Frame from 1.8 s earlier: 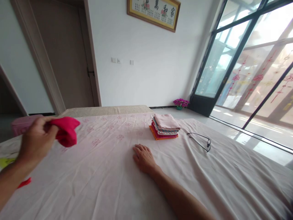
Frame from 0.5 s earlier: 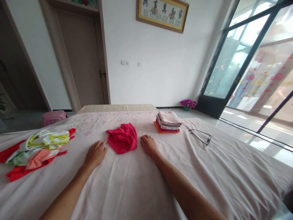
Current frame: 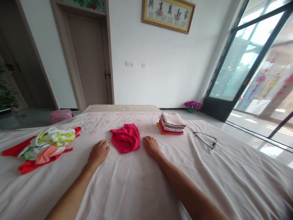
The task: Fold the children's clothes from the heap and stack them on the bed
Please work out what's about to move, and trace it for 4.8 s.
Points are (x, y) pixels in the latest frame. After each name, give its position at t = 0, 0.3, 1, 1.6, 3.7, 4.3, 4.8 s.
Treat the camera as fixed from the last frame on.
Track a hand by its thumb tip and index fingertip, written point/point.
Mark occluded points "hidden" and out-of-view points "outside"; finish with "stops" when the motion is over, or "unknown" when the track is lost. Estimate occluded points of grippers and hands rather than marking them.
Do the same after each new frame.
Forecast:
pink cartoon-print T-shirt: (126, 138) (126, 138) (123, 138) (135, 139) (123, 123) (121, 133) (123, 142)
left hand: (108, 145)/(109, 141) (108, 145)/(109, 141) (108, 144)/(109, 141) (108, 144)/(109, 139) (86, 132)/(87, 132) (82, 153)/(90, 150) unknown
right hand: (144, 141)/(143, 140) (143, 141)/(142, 140) (125, 134)/(124, 134) (155, 131)/(153, 130) (154, 124)/(152, 123) (150, 135)/(149, 134) (163, 142)/(162, 143)

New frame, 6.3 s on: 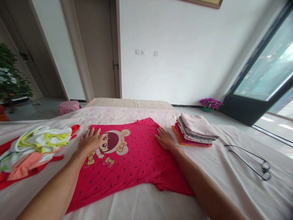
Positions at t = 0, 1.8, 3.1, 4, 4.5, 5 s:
right hand: (156, 136)/(158, 130) (149, 144)/(152, 135) (158, 163)/(158, 148) (162, 159)/(164, 148) stops

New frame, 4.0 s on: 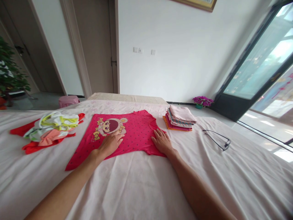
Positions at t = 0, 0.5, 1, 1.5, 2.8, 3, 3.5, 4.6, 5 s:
left hand: (121, 137)/(125, 136) (122, 135)/(121, 135) (121, 134)/(121, 136) (121, 133)/(120, 134) (119, 135)/(121, 134) (120, 136)/(122, 135) (118, 136)/(120, 137) (119, 138)/(122, 137) (100, 159)/(106, 147)

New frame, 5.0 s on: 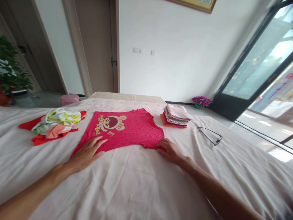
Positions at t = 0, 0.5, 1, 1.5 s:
left hand: (102, 150)/(106, 140) (71, 158)/(82, 154) (66, 158)/(72, 155) unknown
right hand: (160, 149)/(156, 146) (163, 143)/(160, 143) (167, 146)/(165, 149) (153, 119)/(153, 121)

